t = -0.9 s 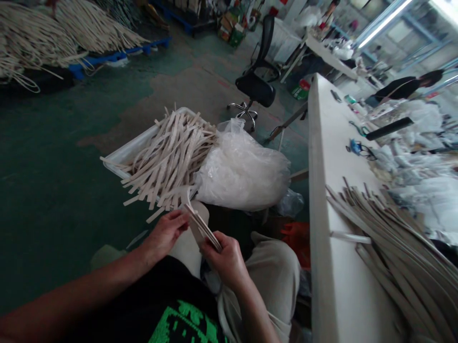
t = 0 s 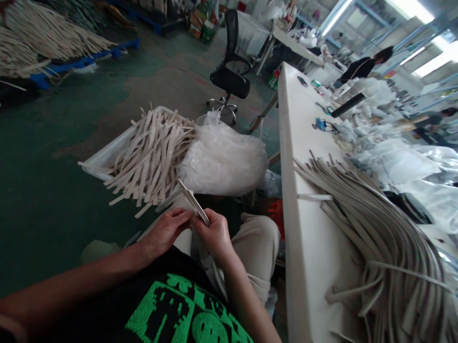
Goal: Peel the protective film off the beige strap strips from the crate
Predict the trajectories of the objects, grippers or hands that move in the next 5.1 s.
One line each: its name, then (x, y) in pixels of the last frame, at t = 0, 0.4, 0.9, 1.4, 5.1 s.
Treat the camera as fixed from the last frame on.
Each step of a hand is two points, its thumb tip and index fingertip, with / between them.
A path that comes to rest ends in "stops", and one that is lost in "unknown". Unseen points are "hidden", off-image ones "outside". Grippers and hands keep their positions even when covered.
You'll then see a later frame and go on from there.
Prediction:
bunch of beige strap strips: (199, 211) (201, 212) (208, 211) (215, 207) hidden
beige strap strip: (190, 215) (190, 218) (199, 222) (173, 234) (163, 136)
clear plastic film sleeve: (188, 217) (192, 219) (198, 227) (174, 233) hidden
left hand: (192, 210)/(189, 213) (194, 212)/(190, 215) (195, 222)/(200, 235) (159, 173)/(159, 172) (133, 217)/(136, 222)
right hand: (192, 221)/(195, 230) (196, 219)/(196, 227) (196, 222)/(197, 224) (204, 219)/(204, 224) unknown

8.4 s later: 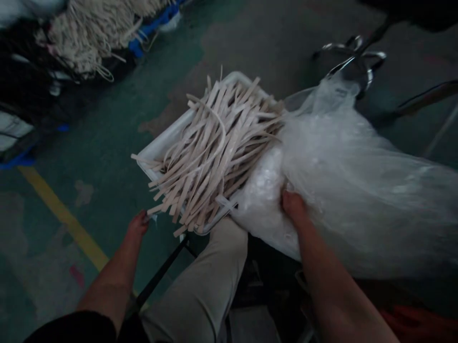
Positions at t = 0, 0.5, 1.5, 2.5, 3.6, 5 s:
bunch of beige strap strips: hidden (322, 289) hidden hidden hidden outside
clear plastic film sleeve: (151, 217) (143, 235) outside outside outside hidden
left hand: (149, 198)/(150, 198) (139, 238)/(130, 223) unknown

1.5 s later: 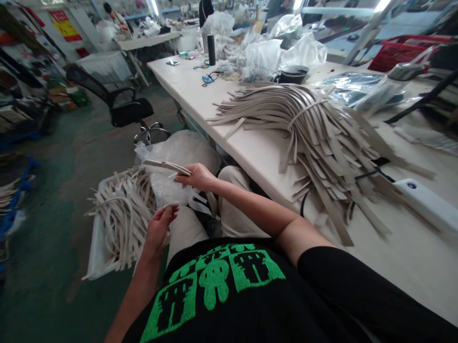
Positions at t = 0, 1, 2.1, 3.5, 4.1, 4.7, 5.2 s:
bunch of beige strap strips: (179, 171) (159, 142) (170, 152) (193, 208) (193, 214) (183, 207) (187, 207)
clear plastic film sleeve: (169, 209) (207, 228) (205, 230) (168, 198) (157, 199) (153, 204) (137, 213)
beige strap strip: hidden hidden hidden (180, 202) (176, 205) (169, 205) (163, 212)
left hand: (177, 208)/(176, 207) (203, 225)/(203, 223) (205, 223)/(202, 228) (168, 193)/(167, 198) (163, 198)/(162, 202) (161, 202)/(158, 207) (144, 209)/(143, 217)
right hand: (173, 179)/(177, 182) (153, 150)/(159, 155) (163, 155)/(169, 163) (188, 213)/(199, 227) (186, 219)/(196, 225) (180, 214)/(182, 223) (186, 219)/(188, 222)

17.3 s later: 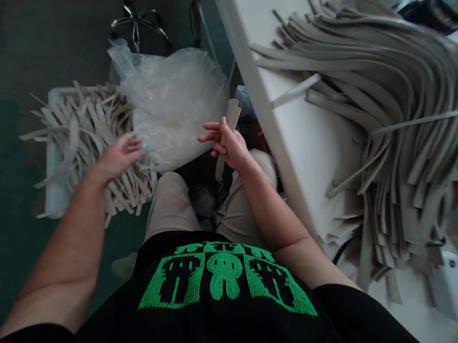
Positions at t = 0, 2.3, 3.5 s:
bunch of beige strap strips: (230, 122) outside (286, 185)
left hand: (144, 152)/(138, 139) (214, 197)/(215, 192) unknown

